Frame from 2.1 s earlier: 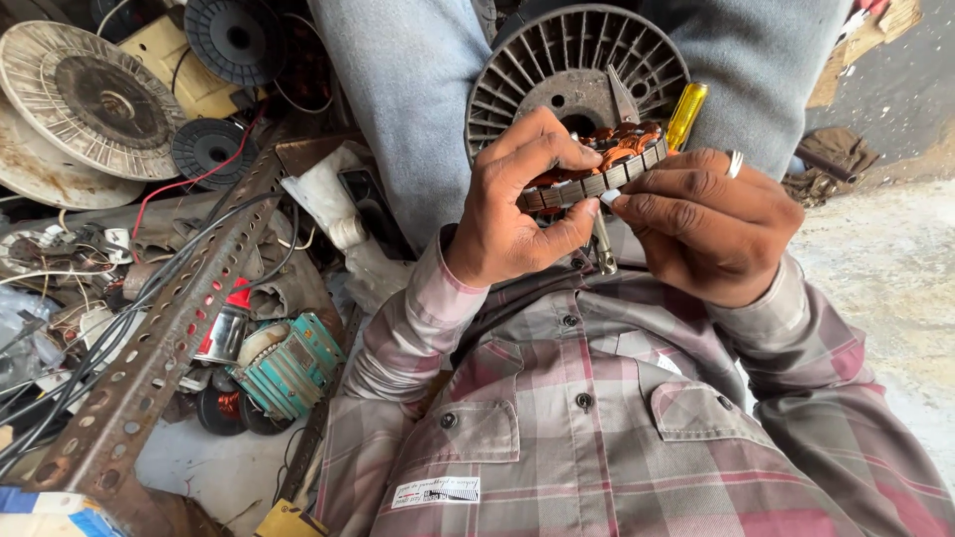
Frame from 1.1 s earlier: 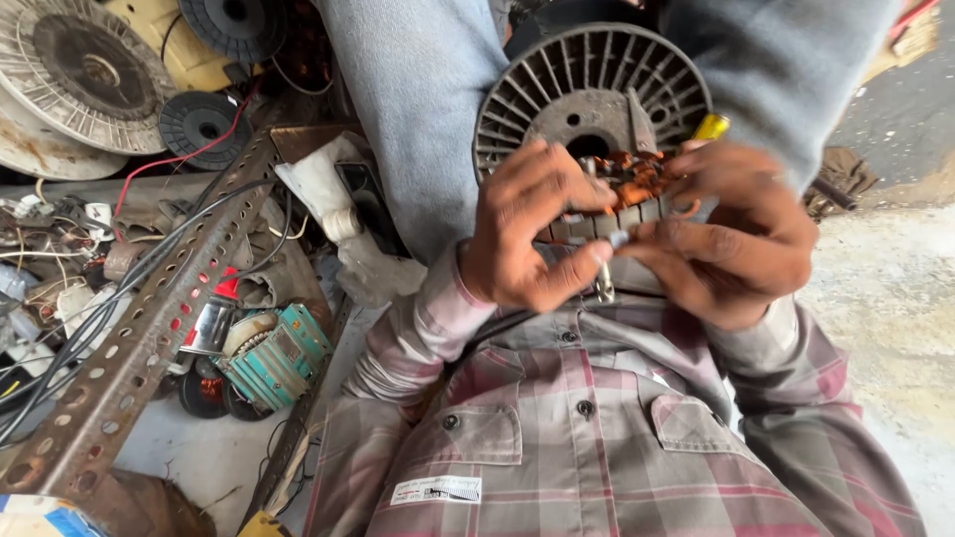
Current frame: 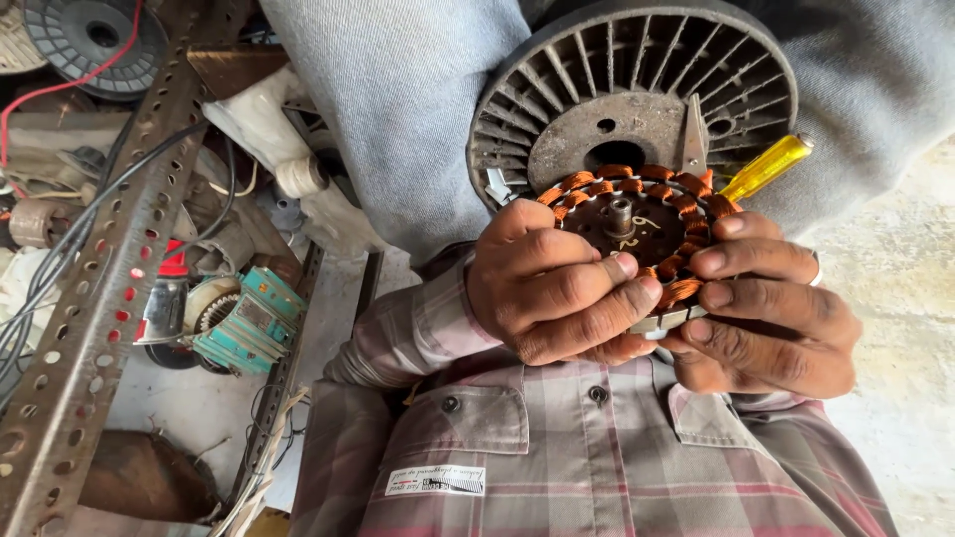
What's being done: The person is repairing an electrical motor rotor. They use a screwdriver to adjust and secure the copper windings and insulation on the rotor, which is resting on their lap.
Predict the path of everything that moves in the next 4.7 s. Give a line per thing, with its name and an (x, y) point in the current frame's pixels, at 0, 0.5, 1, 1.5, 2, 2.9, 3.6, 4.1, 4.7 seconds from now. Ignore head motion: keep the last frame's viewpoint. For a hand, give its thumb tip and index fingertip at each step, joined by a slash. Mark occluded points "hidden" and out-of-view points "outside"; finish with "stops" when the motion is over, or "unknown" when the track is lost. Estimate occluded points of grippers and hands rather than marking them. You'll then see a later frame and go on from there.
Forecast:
copper-wound motor rotor: (630, 242) (627, 242) (624, 231) (626, 235) (625, 239) (620, 258) (610, 248) (607, 253) (595, 257)
yellow screwdriver: (758, 172) (758, 172) (758, 172) (758, 172) (758, 172) (709, 154) (885, 386) (871, 417) (890, 429)
left hand: (649, 342)/(659, 288) (654, 325)/(658, 279) (650, 322)/(656, 285) (659, 330)/(631, 288) (658, 311)/(627, 270) (635, 319)/(612, 266) (639, 342)/(619, 281) (638, 350)/(626, 282) (644, 352)/(625, 271)
right hand: (655, 351)/(695, 333) (662, 319)/(686, 321) (665, 329)/(708, 327) (660, 317)/(703, 312) (670, 295)/(702, 296) (718, 181)/(740, 112) (902, 403)/(854, 356) (840, 414)/(795, 378) (802, 370)/(768, 355)

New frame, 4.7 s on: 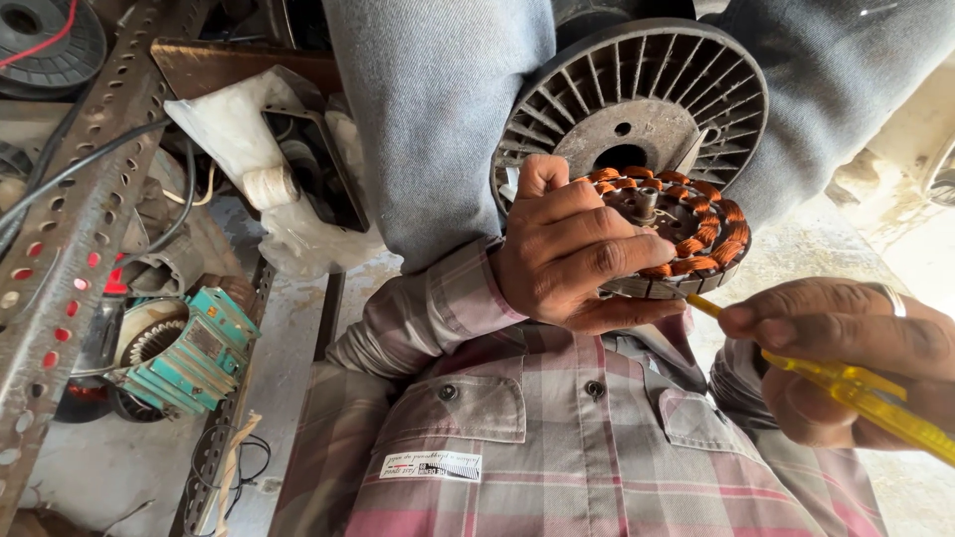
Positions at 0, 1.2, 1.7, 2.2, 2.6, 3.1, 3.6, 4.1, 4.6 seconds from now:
copper-wound motor rotor: (654, 228) (645, 261) (646, 231) (666, 269) (679, 266) (679, 266) (697, 252) (673, 238) (671, 226)
yellow screwdriver: (843, 383) (719, 191) stops
small white insulation piece: hidden hidden hidden hidden (675, 337) (698, 334) (705, 277) (689, 275) (689, 268)
left hand: (682, 320)/(669, 245) (565, 234)/(586, 201) (514, 158)/(518, 160) (519, 151)/(521, 146) (613, 347)/(615, 347) (691, 342)/(695, 320) (691, 298)/(718, 251) (673, 280)/(693, 253) (669, 273)/(695, 240)
right hand: (773, 342)/(740, 335) (724, 258)/(752, 202) (701, 239)/(715, 192) (733, 262)/(738, 194) (626, 340)/(661, 311) (692, 318)/(736, 324) (713, 275)/(722, 292) (701, 271)/(707, 290) (691, 266)/(708, 278)

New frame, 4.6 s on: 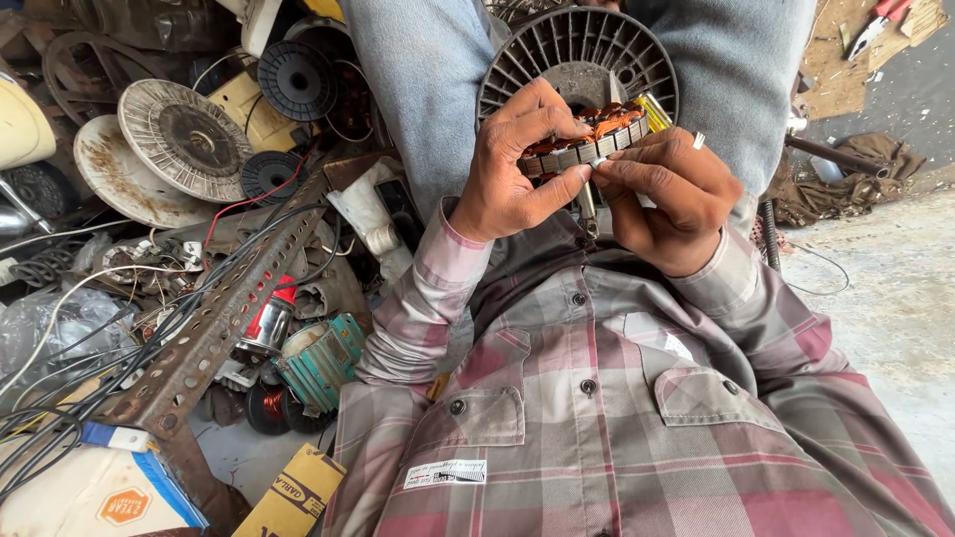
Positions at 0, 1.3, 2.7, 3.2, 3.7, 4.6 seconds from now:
small white insulation piece: hidden hidden hidden (607, 247) (644, 175) (607, 171)
left hand: (583, 172)/(581, 135) (597, 189)/(587, 135) (527, 183)/(524, 175) (536, 246)/(535, 238) (585, 202)/(578, 182) (583, 177)/(575, 143)
right hand: (609, 169)/(604, 162) (623, 165)/(628, 156) (576, 151)/(595, 115) (573, 266)/(585, 234) (659, 170)/(648, 176) (630, 166)/(618, 165)

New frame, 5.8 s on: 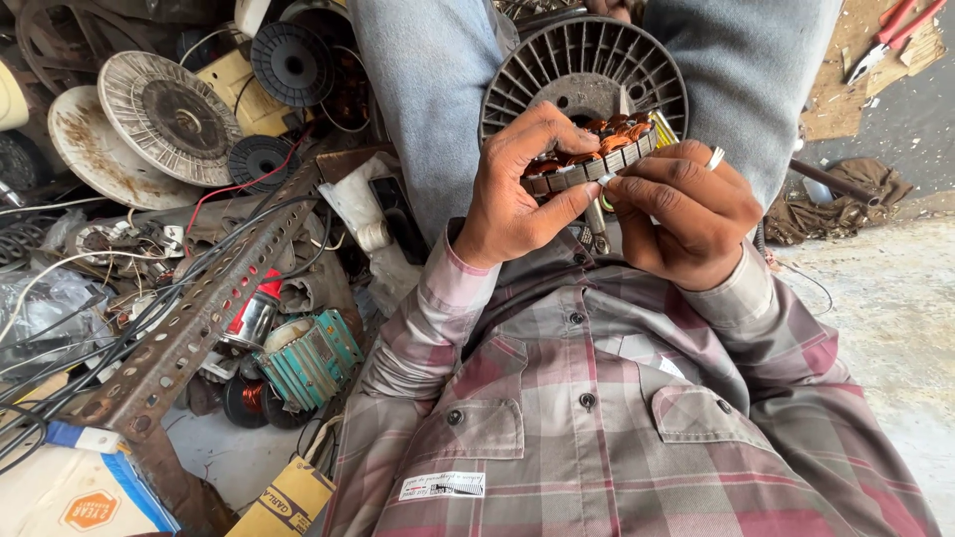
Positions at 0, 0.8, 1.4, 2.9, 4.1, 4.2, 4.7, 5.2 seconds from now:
copper-wound motor rotor: (589, 158) (594, 158) (599, 162) (592, 146) (604, 145) (607, 145) (612, 145) (612, 140)
yellow screwdriver: (661, 131) (661, 131) hidden hidden (784, 124) (894, 119) (798, 127) (776, 130)
left hand: (593, 187)/(591, 150) (595, 184)/(591, 147) (614, 199)/(594, 153) (589, 208)/(570, 167) (607, 162)/(574, 132) (614, 171)/(585, 125) (633, 165)/(604, 129) (631, 164)/(602, 123)
right hand: (625, 188)/(616, 180) (640, 185)/(616, 176) (628, 192)/(644, 168) (653, 173)/(655, 167) (744, 159)/(800, 102) (818, 154)/(941, 74) (710, 140)/(776, 101) (697, 137)/(752, 107)

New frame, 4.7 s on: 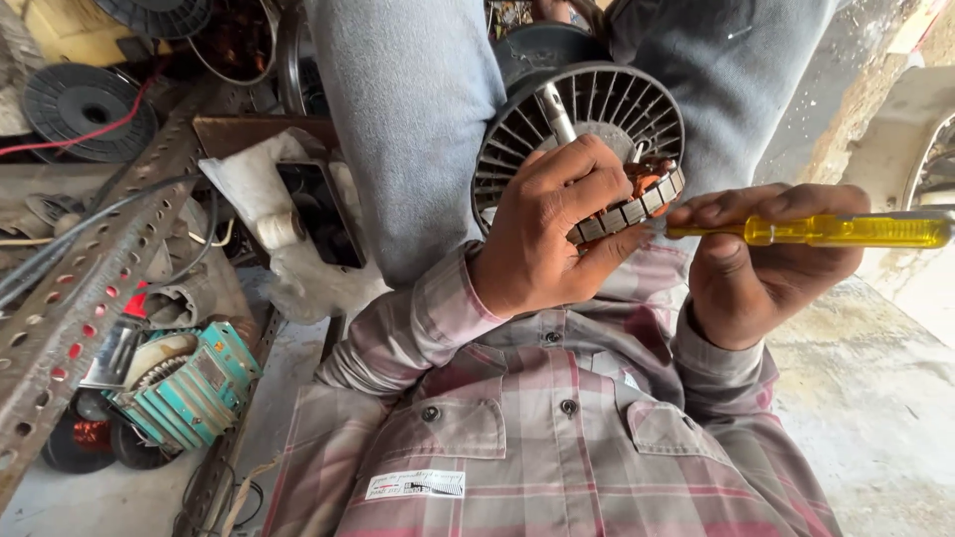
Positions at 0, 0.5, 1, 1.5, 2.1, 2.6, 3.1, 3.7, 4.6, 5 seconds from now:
copper-wound motor rotor: (619, 201) (613, 195) (612, 199) (612, 199) (614, 198) (625, 193) (605, 196) (596, 186) (615, 192) (618, 195)
yellow screwdriver: (806, 231) (775, 229) (763, 227) (703, 267) (709, 273) (777, 234) (687, 166) (676, 156) stops
left hand: (654, 237)/(631, 196) (644, 230)/(628, 189) (650, 233)/(627, 188) (643, 231)/(622, 184) (657, 228)/(630, 175) (657, 223)/(630, 178) (622, 218)/(592, 183) (588, 223)/(590, 214) (614, 232)/(620, 221) (602, 233)/(620, 227)
right hand: (728, 226)/(788, 202) (711, 217)/(764, 200) (687, 211)/(745, 189) (647, 231)/(683, 213) (655, 237)/(690, 221) (701, 218)/(760, 187) (675, 202)/(698, 178) (630, 222)/(618, 209) (656, 204)/(664, 209) (658, 221)/(655, 229)

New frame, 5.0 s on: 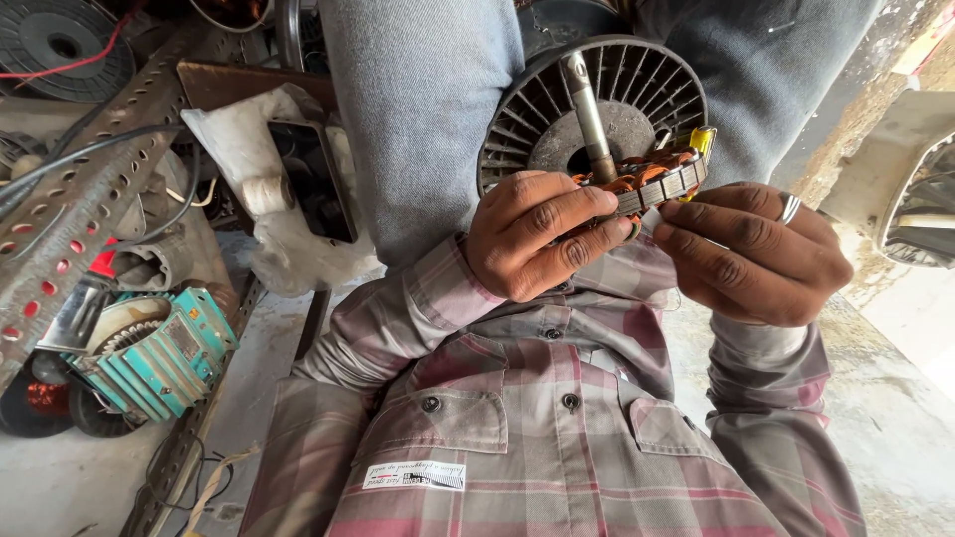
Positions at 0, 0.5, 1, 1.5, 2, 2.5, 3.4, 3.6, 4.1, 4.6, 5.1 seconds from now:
copper-wound motor rotor: (630, 188) (631, 185) (625, 182) (623, 182) (627, 185) (621, 178) (609, 173) (610, 171) (619, 168) (596, 179) (612, 191)
yellow screwdriver: (698, 152) (698, 152) (698, 152) (698, 152) (698, 152) (698, 152) (698, 152) (698, 152) (698, 152) (698, 152) (715, 185)
small white insulation piece: (652, 219) (649, 211) (642, 210) hidden hidden hidden (639, 188) (649, 205) hidden hidden hidden
left hand: (608, 227)/(630, 222) (620, 232)/(639, 218) (624, 231)/(644, 212) (626, 226)/(647, 211) (646, 194)/(646, 121) (641, 191)/(659, 89) (613, 201)/(602, 119) (639, 209)/(608, 136) (641, 195)/(616, 201) (649, 206)/(651, 161) (635, 215)/(641, 183)
right hand: (668, 219)/(666, 228) (674, 203)/(662, 212) (655, 199)/(657, 205) (657, 201)/(649, 200) (672, 211)/(656, 196) (679, 191)/(660, 190) (652, 182)/(664, 171) (665, 199)/(680, 174) (691, 226)/(719, 204) (728, 215)/(747, 189) (682, 210)/(714, 173)

